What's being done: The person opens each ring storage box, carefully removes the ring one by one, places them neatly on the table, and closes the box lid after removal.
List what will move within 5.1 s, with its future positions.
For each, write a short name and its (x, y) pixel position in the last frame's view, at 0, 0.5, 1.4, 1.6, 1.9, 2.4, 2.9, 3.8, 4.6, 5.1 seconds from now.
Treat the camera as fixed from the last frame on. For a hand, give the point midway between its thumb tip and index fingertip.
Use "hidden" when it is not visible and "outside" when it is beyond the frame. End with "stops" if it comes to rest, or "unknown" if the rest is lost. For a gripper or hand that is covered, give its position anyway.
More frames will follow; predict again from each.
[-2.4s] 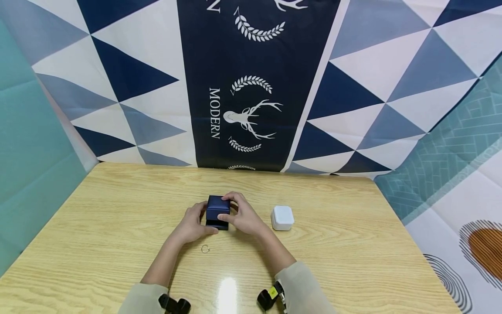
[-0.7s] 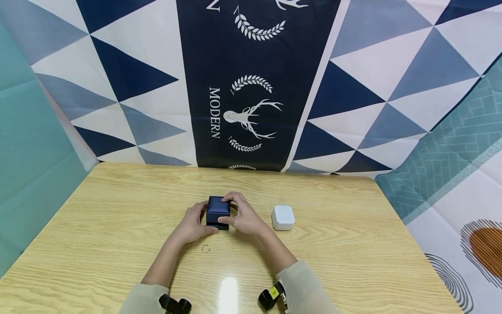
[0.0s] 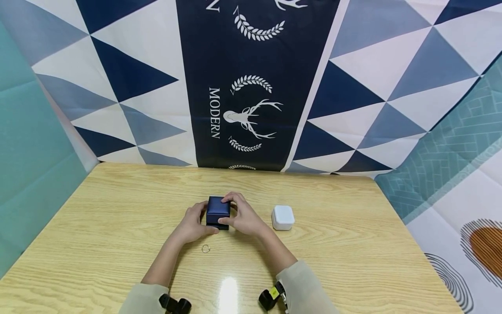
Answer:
right hand: (228, 211) (228, 212) (228, 213) (228, 213) (228, 213) (228, 215) (228, 216) (227, 208) (237, 203) (241, 204)

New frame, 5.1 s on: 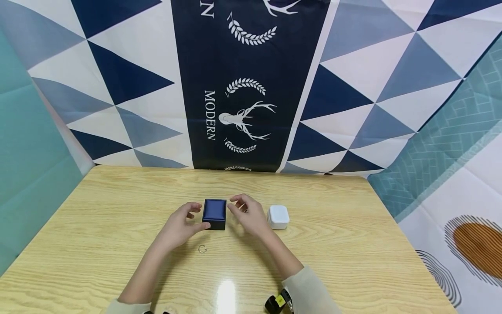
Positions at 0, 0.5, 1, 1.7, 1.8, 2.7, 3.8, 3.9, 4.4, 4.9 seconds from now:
left hand: (214, 215) (223, 216) (237, 216) (255, 218) (258, 218) (274, 219) (279, 218) stops
right hand: (237, 204) (241, 204) (251, 201) (278, 196) (281, 195) (293, 203) (291, 211) (290, 212) stops

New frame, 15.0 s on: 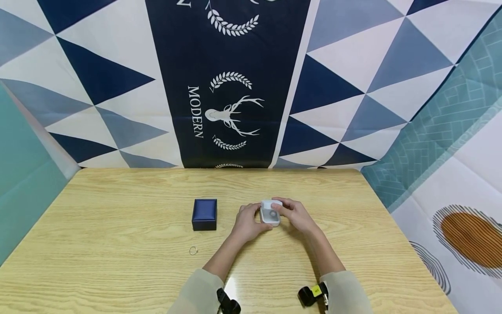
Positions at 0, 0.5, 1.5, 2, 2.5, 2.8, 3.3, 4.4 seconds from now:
right hand: (280, 202) (281, 201) (281, 199) (280, 200) (280, 201) (280, 199) (285, 197) (285, 214)

